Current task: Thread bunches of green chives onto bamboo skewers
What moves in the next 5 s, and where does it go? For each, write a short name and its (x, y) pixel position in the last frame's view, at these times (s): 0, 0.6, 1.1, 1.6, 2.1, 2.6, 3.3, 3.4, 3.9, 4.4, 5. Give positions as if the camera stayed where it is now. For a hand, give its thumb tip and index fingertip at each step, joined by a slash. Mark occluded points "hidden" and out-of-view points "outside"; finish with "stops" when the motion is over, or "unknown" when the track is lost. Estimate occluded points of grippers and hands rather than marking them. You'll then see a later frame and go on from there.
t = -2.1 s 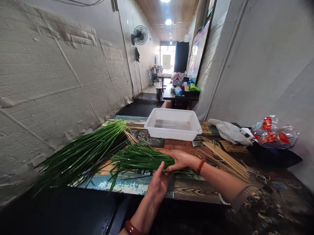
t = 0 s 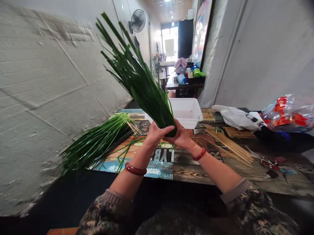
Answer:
bunch of loose green chives: (145, 88) (170, 103) (155, 104) (151, 142) (153, 138) (148, 141) (146, 139) stops
single chive stalk: hidden hidden hidden hidden hidden hidden hidden hidden (193, 125) (182, 139) (173, 151)
left hand: (174, 128)/(170, 119) (179, 136)/(172, 124) (177, 141)/(171, 128) (144, 160)/(145, 156) (146, 151)/(145, 144) (165, 147)/(164, 133) (168, 141)/(168, 130) (169, 143)/(168, 131) (170, 132)/(167, 119) (156, 137)/(158, 135) (170, 152)/(172, 153)
right hand: (163, 139)/(167, 118) (165, 139)/(166, 126) (166, 140)/(166, 132) (176, 145)/(169, 137) (170, 139)/(168, 134) (179, 147)/(176, 138) (199, 138)/(196, 133) (195, 138)/(193, 133) (210, 126)/(207, 126) (198, 135)/(195, 134) (193, 129)/(192, 130)

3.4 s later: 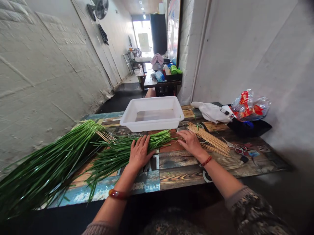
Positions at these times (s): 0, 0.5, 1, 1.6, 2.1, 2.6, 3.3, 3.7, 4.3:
single chive stalk: hidden (176, 130) (166, 145) (158, 158) (157, 155) (159, 157) (159, 158) (152, 151) (155, 154)
short chive leaf scrap: hidden hidden hidden (174, 133) (179, 126) (157, 122) hidden hidden hidden
left hand: (153, 151)/(150, 137) (150, 143)/(145, 128) (135, 149)/(138, 146) (154, 161)/(158, 161) (152, 158)/(156, 157) (153, 162)/(156, 160) (153, 163)/(156, 160) (148, 154)/(150, 153) (150, 157)/(154, 156)
right hand: (179, 140)/(177, 136) (193, 129)/(190, 129) (182, 138)/(179, 137) (177, 132)/(175, 132) (183, 122)/(184, 126) (162, 122)/(164, 128) (158, 132)/(155, 132) (158, 142)/(153, 135) (193, 141)/(192, 141)

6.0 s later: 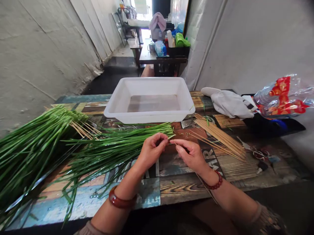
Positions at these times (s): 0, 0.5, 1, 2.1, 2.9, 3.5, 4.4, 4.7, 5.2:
bamboo skewer: (195, 171) (191, 166) (191, 169) (192, 169) (191, 170) stops
single chive stalk: (167, 139) (167, 137) (167, 140) (169, 140) (170, 142) (171, 143) (169, 147) (171, 147) (171, 150)
left hand: (169, 140)/(168, 142) (169, 139)/(167, 143) (168, 140)/(166, 144) (169, 143)/(168, 146) (170, 145)/(169, 148) (169, 145)/(169, 148) (164, 140)/(164, 141) (166, 145)/(164, 147) (168, 146)/(168, 148)

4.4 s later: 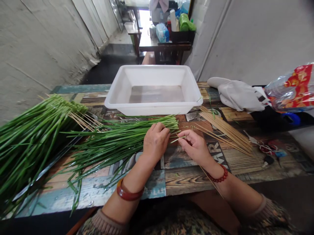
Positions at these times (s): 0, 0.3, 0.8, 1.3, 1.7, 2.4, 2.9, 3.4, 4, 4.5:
left hand: (169, 133)/(169, 134) (171, 138)/(168, 140) (172, 140)/(172, 141) (175, 137)/(179, 136) (175, 137)/(179, 136) (173, 137)/(178, 137) (173, 138)/(177, 136) (174, 139)/(177, 138) (177, 141)/(180, 140) (177, 141)/(179, 144)
right hand: (179, 140)/(178, 138) (180, 138)/(179, 137) (180, 139)/(179, 137) (181, 140)/(179, 138) (181, 140)/(177, 137) (180, 141)/(176, 137) (181, 140)/(177, 138) (180, 140)/(179, 131) (181, 138)/(182, 137) (180, 139)/(179, 138)

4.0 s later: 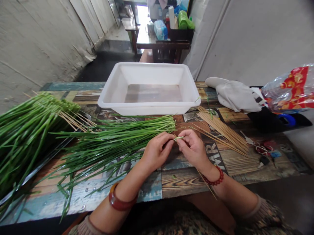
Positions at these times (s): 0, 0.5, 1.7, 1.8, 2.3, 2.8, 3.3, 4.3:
left hand: (173, 142)/(177, 142) (174, 143)/(176, 145) (174, 141)/(174, 149) (174, 141)/(175, 148) (164, 132)/(166, 129) (163, 133)/(166, 134) (168, 135)/(169, 136) (168, 136)/(170, 138)
right hand: (178, 139)/(179, 138) (177, 140)/(176, 139) (176, 143)/(174, 137) (176, 142)/(174, 138) (175, 140)/(175, 140) (176, 141)/(174, 137) stops

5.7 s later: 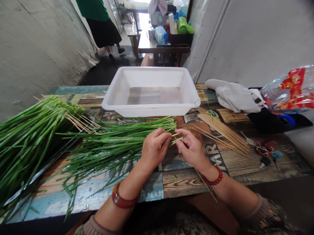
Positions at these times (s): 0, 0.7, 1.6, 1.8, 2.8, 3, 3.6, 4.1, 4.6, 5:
single chive stalk: (174, 135) (176, 137) (171, 145) (173, 147) hidden hidden hidden hidden hidden hidden
left hand: (171, 137)/(173, 138) (175, 143)/(173, 138) (167, 139)/(171, 139) (168, 142)/(167, 145) (171, 138)/(174, 138) (171, 138)/(174, 138) (171, 139)/(175, 139) (172, 140)/(175, 139) (171, 141)/(174, 139) (173, 142)/(176, 141)
right hand: (177, 141)/(175, 132) (179, 137)/(177, 134) (179, 141)/(178, 142) (176, 142)/(177, 144) (179, 140)/(174, 139) (178, 140)/(174, 139) (178, 140)/(174, 140) (178, 140)/(175, 140) (177, 140)/(177, 135) (177, 139)/(179, 138)

